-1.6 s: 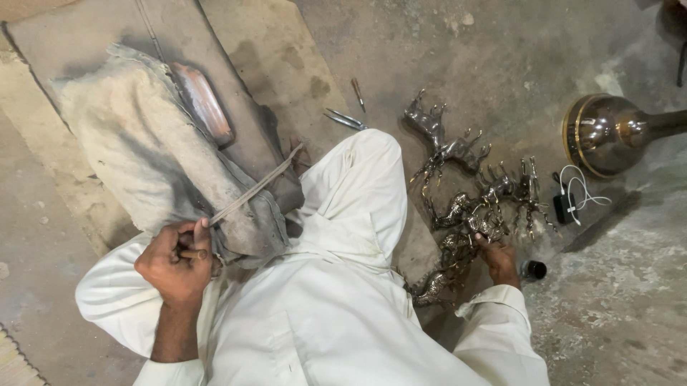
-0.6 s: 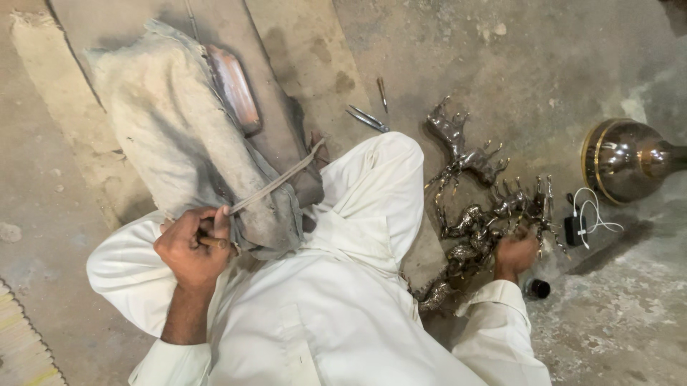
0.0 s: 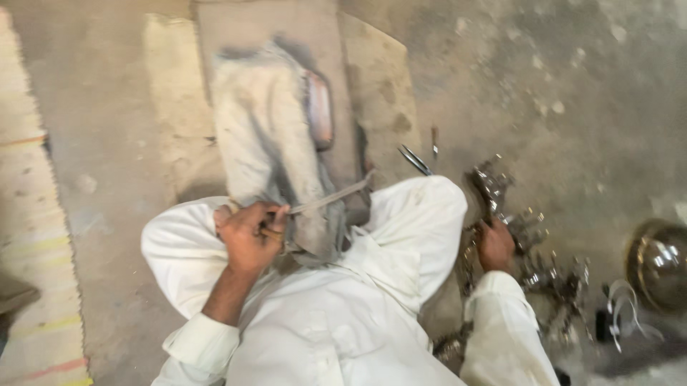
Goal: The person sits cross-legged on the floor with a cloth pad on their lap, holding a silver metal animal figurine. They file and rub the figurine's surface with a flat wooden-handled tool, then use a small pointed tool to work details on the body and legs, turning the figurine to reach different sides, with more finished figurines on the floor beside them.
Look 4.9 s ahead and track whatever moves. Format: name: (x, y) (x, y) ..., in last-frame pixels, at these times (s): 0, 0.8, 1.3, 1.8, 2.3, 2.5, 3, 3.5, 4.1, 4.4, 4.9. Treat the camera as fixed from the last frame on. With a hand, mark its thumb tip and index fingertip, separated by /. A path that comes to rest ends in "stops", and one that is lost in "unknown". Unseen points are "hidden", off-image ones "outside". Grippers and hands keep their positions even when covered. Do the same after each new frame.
silver antelope figurine with spiral horns: (492, 193) (434, 82) (294, 114) (304, 120) (306, 119) (323, 100) (335, 87) (320, 98) (301, 110) (300, 119) (312, 111)
wooden-handled pointed tool: (270, 233) (222, 171) (188, 128) (192, 120) (170, 112) (159, 139) (268, 170) (293, 87) (272, 135) (262, 155) (290, 148)
grey polishing cloth: (268, 145) (268, 145) (268, 145) (268, 145) (268, 151) (252, 145) (268, 148) (286, 143) (287, 142) (284, 151) (289, 149)
left hand: (286, 208)/(277, 216) (262, 184)/(263, 171) (206, 101)/(218, 110) (214, 91)/(217, 92) (186, 91)/(184, 93) (183, 126)/(177, 122) (300, 177)/(309, 168) (292, 92)/(289, 66) (299, 138)/(302, 108) (270, 160)/(254, 132) (280, 146)/(271, 122)
right hand: (476, 224)/(475, 214) (494, 78)/(488, 87) (361, 156)/(345, 158) (373, 159)/(358, 140) (355, 172)/(342, 133) (370, 167)/(366, 127) (372, 154)/(375, 125) (333, 172)/(330, 138) (340, 172)/(336, 139) (337, 179)/(333, 141) (342, 171)/(340, 136)

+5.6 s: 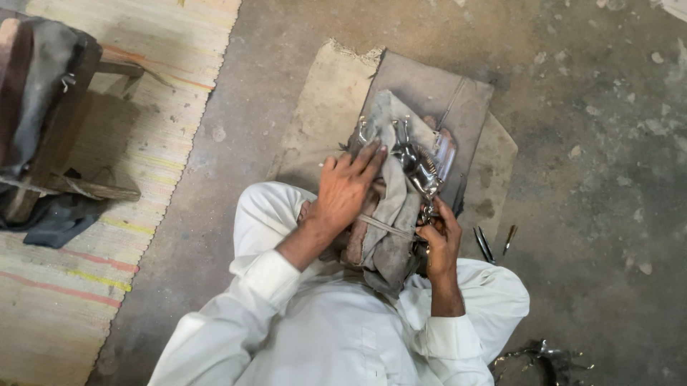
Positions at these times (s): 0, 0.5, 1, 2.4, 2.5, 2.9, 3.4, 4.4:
silver antelope figurine with spiral horns: (410, 166) (400, 162) (435, 172) (424, 161) (426, 160) (413, 171) (418, 172) (407, 175)
wooden-handled pointed tool: (376, 187) (378, 187) (381, 187) (366, 206) (384, 208) (365, 184) (280, 173) (381, 233)
left hand: (374, 186)/(382, 155) (359, 212)/(364, 192) (382, 180)/(388, 158) (382, 192)/(385, 182) (394, 195)/(400, 183) (357, 177)/(367, 166) (300, 172)/(297, 162) (380, 228)/(405, 201)
right hand: (425, 228)/(430, 197) (426, 225)/(432, 195) (440, 238)/(453, 207) (434, 224)/(434, 192) (433, 224)/(430, 199) (430, 225)/(427, 208) (450, 222)/(463, 192) (454, 201)/(444, 194)

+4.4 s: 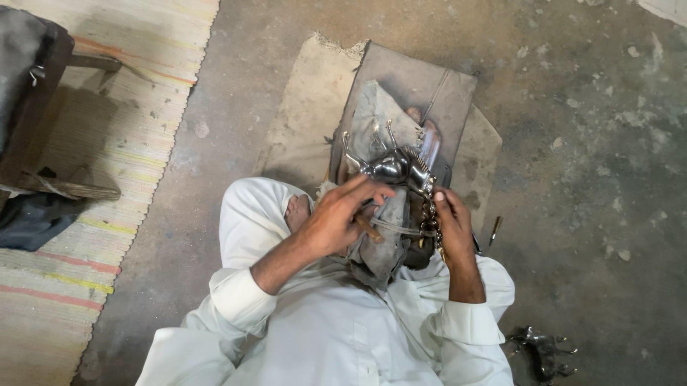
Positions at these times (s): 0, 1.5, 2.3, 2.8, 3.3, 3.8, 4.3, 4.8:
silver antelope figurine with spiral horns: (393, 168) (389, 175) (389, 176) (388, 175) (388, 176) (388, 174) (385, 171) (371, 183)
wooden-handled pointed tool: (367, 226) (472, 189) (466, 186) (466, 186) (464, 184) (460, 184) (474, 199) (525, 229)
left hand: (366, 222)/(391, 194) (381, 206)/(375, 164) (381, 206)/(374, 165) (379, 205)/(373, 164) (381, 206)/(374, 165) (378, 207)/(372, 161) (371, 198)/(378, 154) (360, 136)/(343, 166)
right hand: (440, 193)/(430, 187) (441, 179)/(448, 173) (436, 179)/(439, 176) (434, 180)/(438, 176) (433, 176)/(436, 173) (448, 181)/(450, 176) (494, 205)/(475, 187) (504, 208)/(518, 203)

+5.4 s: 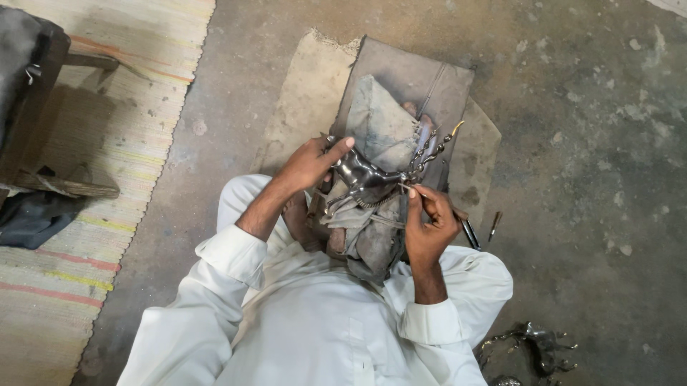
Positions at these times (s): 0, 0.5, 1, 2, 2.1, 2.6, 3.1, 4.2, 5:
silver antelope figurine with spiral horns: (365, 179) (365, 180) (365, 181) (403, 189) (407, 188) (398, 183) stops
wooden-handled pointed tool: (438, 204) (439, 197) (441, 192) (471, 173) (481, 165) (444, 148) (463, 185) (454, 171) (458, 184)
left hand: (353, 141)/(341, 159) (353, 142)/(341, 164) (351, 138)/(343, 164) (361, 175)/(374, 186) (373, 183)/(381, 182) (377, 209)/(377, 173) (386, 209)/(381, 175) (372, 216)/(381, 176) (373, 216)/(381, 175)
right hand: (413, 191)/(417, 188) (415, 187)/(419, 181) (416, 190)/(416, 184) (450, 171)/(439, 174) (459, 164)/(447, 168) (420, 150)/(415, 164) (449, 179)/(459, 173) (435, 164)/(437, 160) (436, 179)/(438, 176)

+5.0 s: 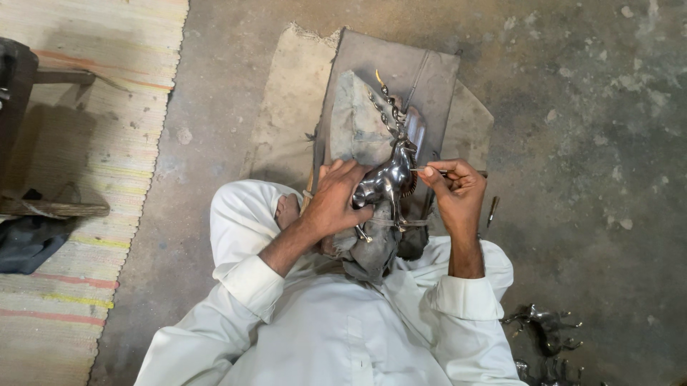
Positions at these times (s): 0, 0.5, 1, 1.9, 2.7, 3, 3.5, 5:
wooden-handled pointed tool: (450, 173) (450, 186) (445, 199) (438, 203) (438, 205) (436, 208) (439, 209) (448, 165)
right hand: (427, 169)/(429, 165) (427, 180)/(431, 177) (427, 188)/(431, 185) (423, 196)/(427, 193) (420, 199)/(424, 198) (416, 202)/(421, 201) (414, 205)/(418, 202) (425, 163)/(427, 160)

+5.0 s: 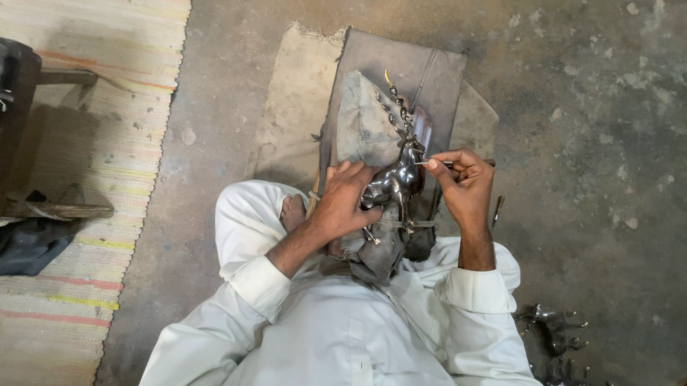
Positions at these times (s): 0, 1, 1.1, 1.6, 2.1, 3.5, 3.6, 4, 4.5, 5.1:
silver antelope figurine with spiral horns: (396, 180) (397, 178) (398, 178) (399, 178) (399, 181) (399, 172) (397, 172) (391, 165) (385, 159) (381, 162)
wooden-handled pointed tool: (455, 163) (456, 186) (456, 188) (452, 198) (448, 203) (431, 233) (430, 232) (438, 218) (481, 190) (430, 184)
left hand: (375, 214)/(377, 174) (375, 212)/(380, 173) (375, 212)/(379, 174) (375, 212)/(379, 175) (375, 214)/(379, 176) (393, 199)/(381, 154) (402, 190)/(394, 154) (411, 169)/(405, 150) (394, 137)/(395, 128) (380, 141)/(383, 136)
right hand: (431, 161)/(434, 158) (433, 181)/(437, 179) (432, 183)/(436, 179) (432, 188)/(437, 185) (429, 194)/(432, 192) (406, 232)/(403, 231) (404, 228)/(399, 229) (417, 212)/(407, 212) (461, 177)/(469, 169) (416, 174)/(424, 165)

